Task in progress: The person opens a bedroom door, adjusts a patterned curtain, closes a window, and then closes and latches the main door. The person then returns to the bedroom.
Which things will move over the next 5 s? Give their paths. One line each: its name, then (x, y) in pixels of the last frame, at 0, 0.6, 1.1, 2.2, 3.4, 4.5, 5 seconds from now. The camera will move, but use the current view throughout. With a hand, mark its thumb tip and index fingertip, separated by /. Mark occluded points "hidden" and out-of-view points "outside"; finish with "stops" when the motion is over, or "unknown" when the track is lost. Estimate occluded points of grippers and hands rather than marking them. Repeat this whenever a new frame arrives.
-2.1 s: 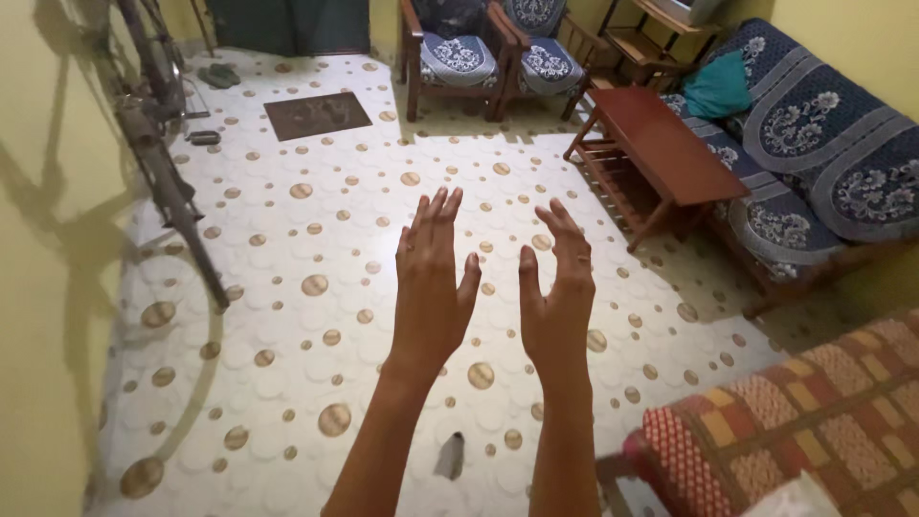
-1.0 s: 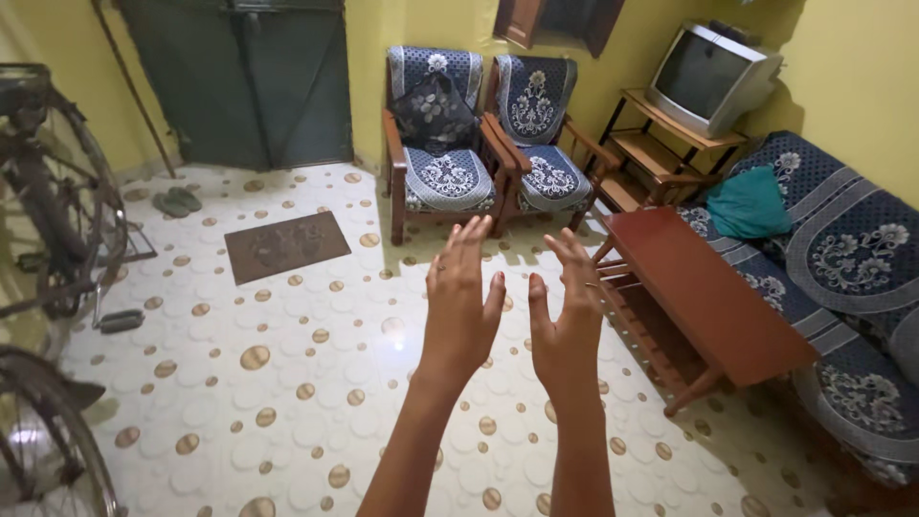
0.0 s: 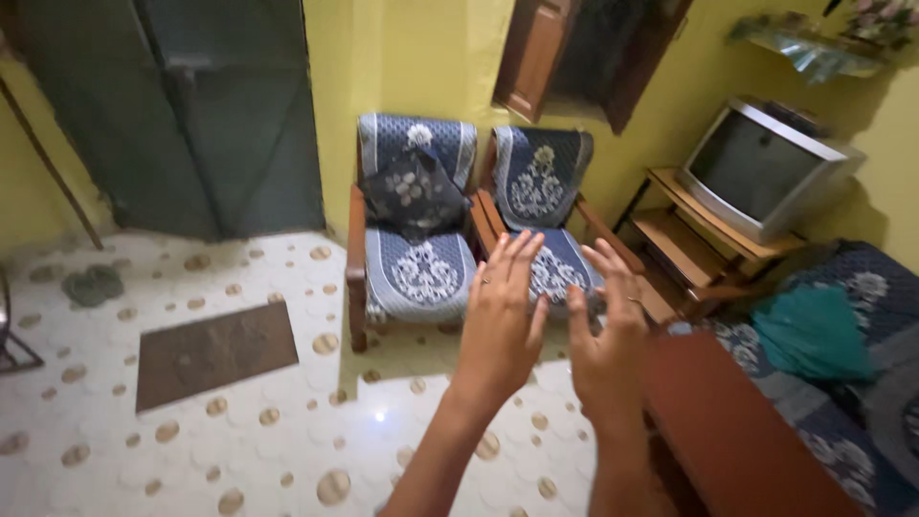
wooden window shutter with glass pane: (534, 55) (534, 55) (534, 55) (534, 55) outside outside outside
left hand: (545, 296)/(536, 234) (560, 145)/(563, 107) (627, 87)/(630, 54) (610, 36)/(612, 7) (572, 8)/outside (586, 11)/outside (584, 6)/outside
right hand: (576, 283)/(585, 245) (593, 134)/(604, 115) (645, 83)/(652, 66) (642, 24)/(647, 10) (588, 7)/outside (594, 18)/outside (588, 19)/outside

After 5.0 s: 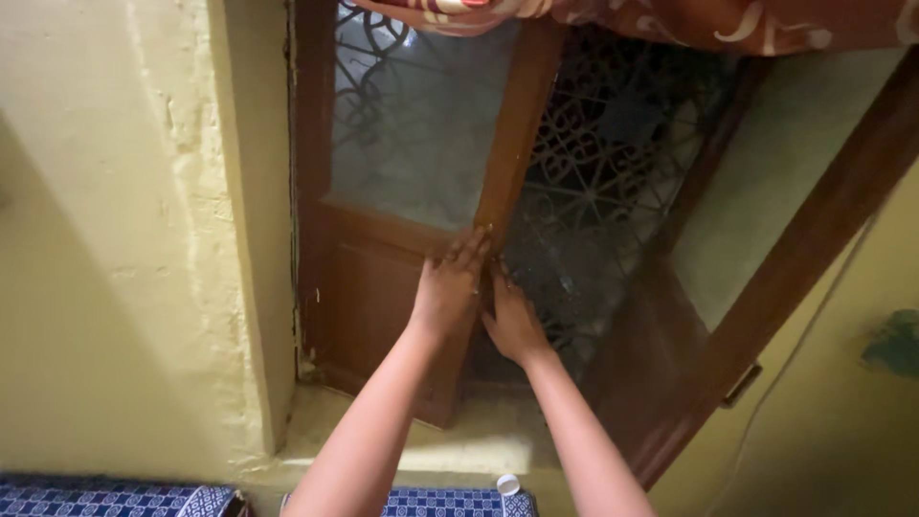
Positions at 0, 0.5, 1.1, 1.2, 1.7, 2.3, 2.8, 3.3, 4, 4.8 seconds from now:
wooden window shutter with glass pane: (725, 287) (725, 287) (725, 287) (725, 287) (725, 287) (725, 287) (727, 298) (642, 277) (617, 253) (610, 263)
left hand: (469, 286)/(482, 239) (485, 263)/(492, 225) (482, 248)/(492, 219) (485, 245)/(495, 218) (492, 288)/(510, 249) (730, 297)/(791, 220) (714, 311)/(769, 258) (581, 149)/(623, 87) (516, 17)/outside (586, 255)/(586, 184)
right hand: (484, 311)/(497, 261) (483, 289)/(490, 251) (505, 290)/(515, 245) (506, 288)/(517, 245) (540, 285)/(554, 230) (803, 281)/(909, 222) (774, 302)/(857, 240) (665, 277)/(714, 211) (563, 247)/(603, 173) (561, 315)/(582, 270)

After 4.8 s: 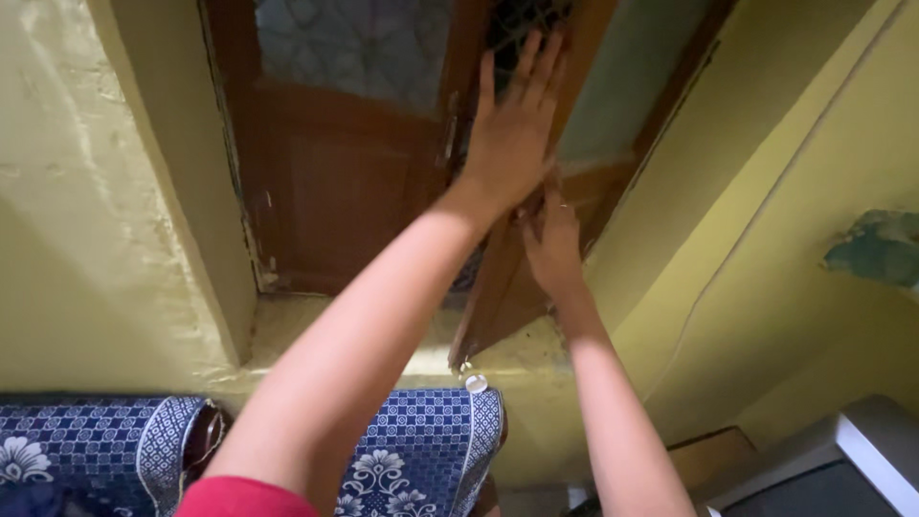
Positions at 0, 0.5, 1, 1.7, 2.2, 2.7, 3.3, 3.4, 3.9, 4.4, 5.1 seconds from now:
wooden window shutter with glass pane: (582, 165) (588, 183) (577, 186) (583, 183) (574, 197) (569, 200) (572, 171) (569, 169) stops
small metal window bolt: (467, 368) (467, 368) (467, 368) (468, 373) (471, 374) (469, 365) (447, 323) (445, 317) (440, 303) stops
left hand: (553, 149)/(556, 60) (501, 270)/(513, 210) (454, 355)/(477, 314) (440, 377)/(469, 339) (437, 374)/(469, 337) (436, 367)/(468, 331) (440, 280)/(458, 235) (435, 263)/(457, 229) (428, 248)/(456, 219) (432, 278)/(454, 220) (439, 244)/(456, 210)
right hand: (525, 218)/(549, 169) (520, 269)/(547, 200) (482, 368)/(480, 359) (474, 373)/(473, 372) (476, 374)/(476, 376) (475, 362)/(476, 358) (471, 314)/(459, 310) (468, 307)/(460, 301) (463, 290)/(456, 287) (441, 307)/(447, 302) (454, 305)/(450, 294)

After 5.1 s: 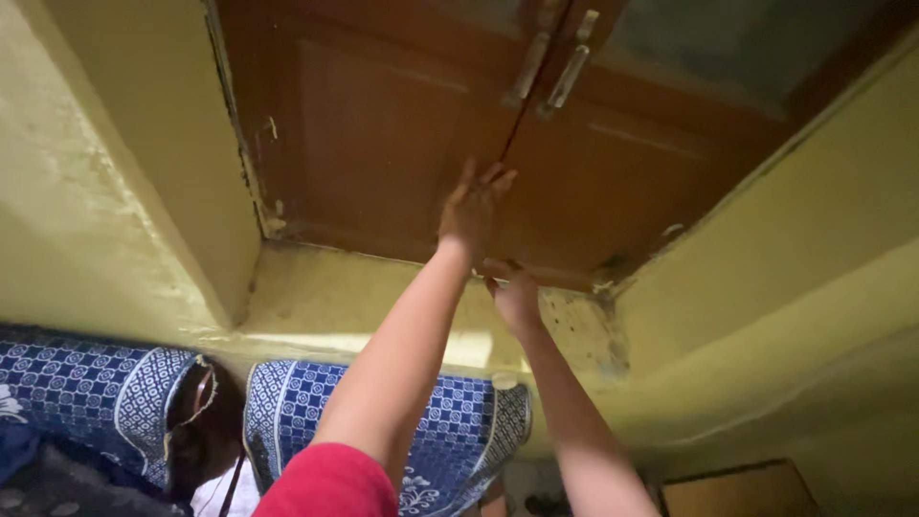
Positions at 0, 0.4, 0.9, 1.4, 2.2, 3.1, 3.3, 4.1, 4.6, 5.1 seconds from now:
wooden window shutter with glass pane: (661, 122) (654, 116) (625, 123) (625, 123) (625, 123) (625, 123) (625, 123) hidden hidden hidden
left hand: (487, 206)/(516, 166) (485, 262)/(491, 206) (392, 360)/(425, 304) (351, 490)/(347, 404) outside unknown
right hand: (492, 280)/(489, 265) (509, 301)/(518, 272) (531, 370)/(546, 337) outside/(456, 488) outside unknown

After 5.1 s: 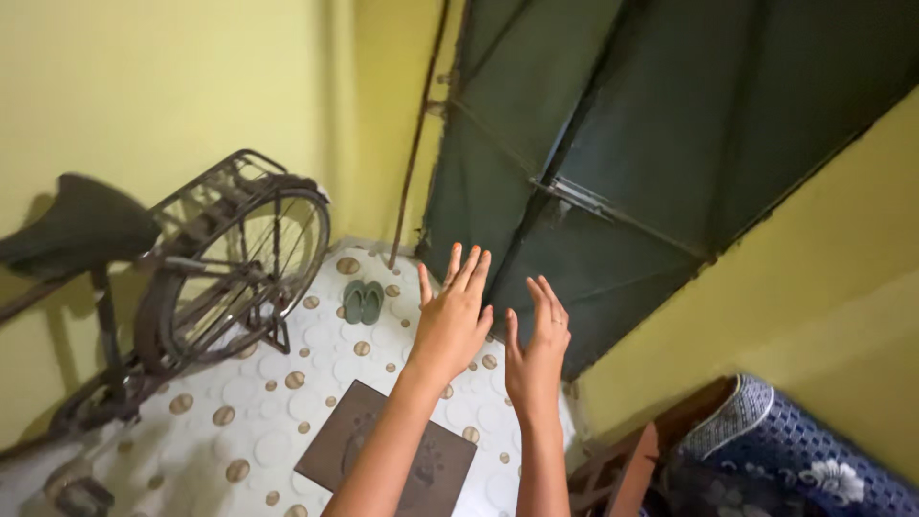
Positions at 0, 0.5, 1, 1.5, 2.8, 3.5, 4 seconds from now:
metal sliding door bolt: (577, 197) (577, 197) (577, 197) (577, 197) (574, 217) stops
left hand: (487, 307)/(481, 254) (486, 220)/(486, 178) (515, 185)/(521, 152) (543, 155)/(552, 119) (566, 176)/(556, 133) stops
right hand: (509, 312)/(531, 280) (513, 203)/(528, 179) (548, 151)/(558, 142) (559, 147)/(573, 138) (552, 229)/(576, 228) stops

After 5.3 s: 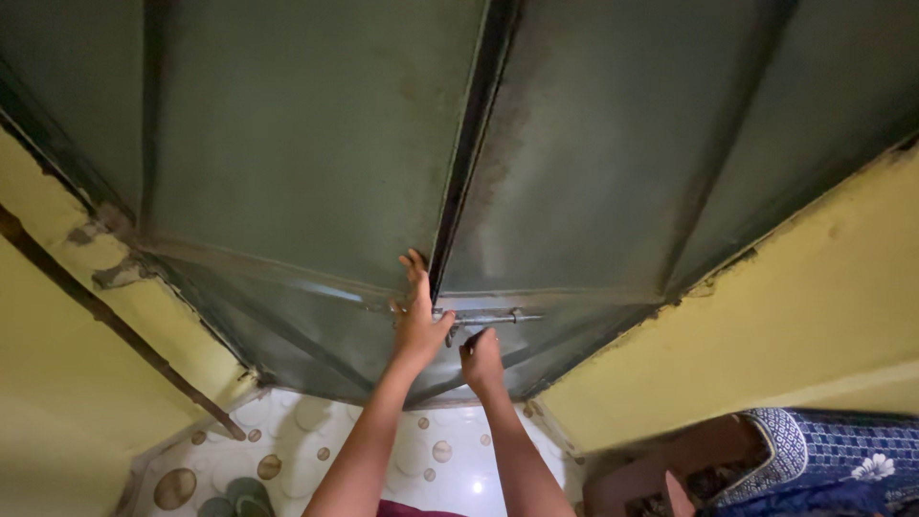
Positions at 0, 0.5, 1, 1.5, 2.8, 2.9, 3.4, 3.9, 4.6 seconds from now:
dark green metal door leaf: (280, 201) (280, 201) (280, 201) (280, 201) (280, 201) (280, 201) (300, 195) (289, 201) (263, 258)
metal sliding door bolt: (481, 319) (485, 317) (491, 317) (506, 318) (497, 328) stops
left hand: (455, 311)/(412, 254) (456, 309)/(412, 253) (457, 309)/(412, 251) (460, 308)/(411, 250) (450, 301)/(409, 254) (438, 297)/(408, 253) (427, 285)/(415, 277) (411, 309)/(399, 306) (327, 431)/(317, 425)
right hand: (462, 347)/(477, 340) (470, 346)/(483, 339) (473, 344)/(487, 338) (492, 345)/(506, 338) (501, 336)/(526, 322) (501, 330)/(521, 318) (477, 313)/(483, 307) (461, 287)/(476, 270) (358, 393)/(354, 364)

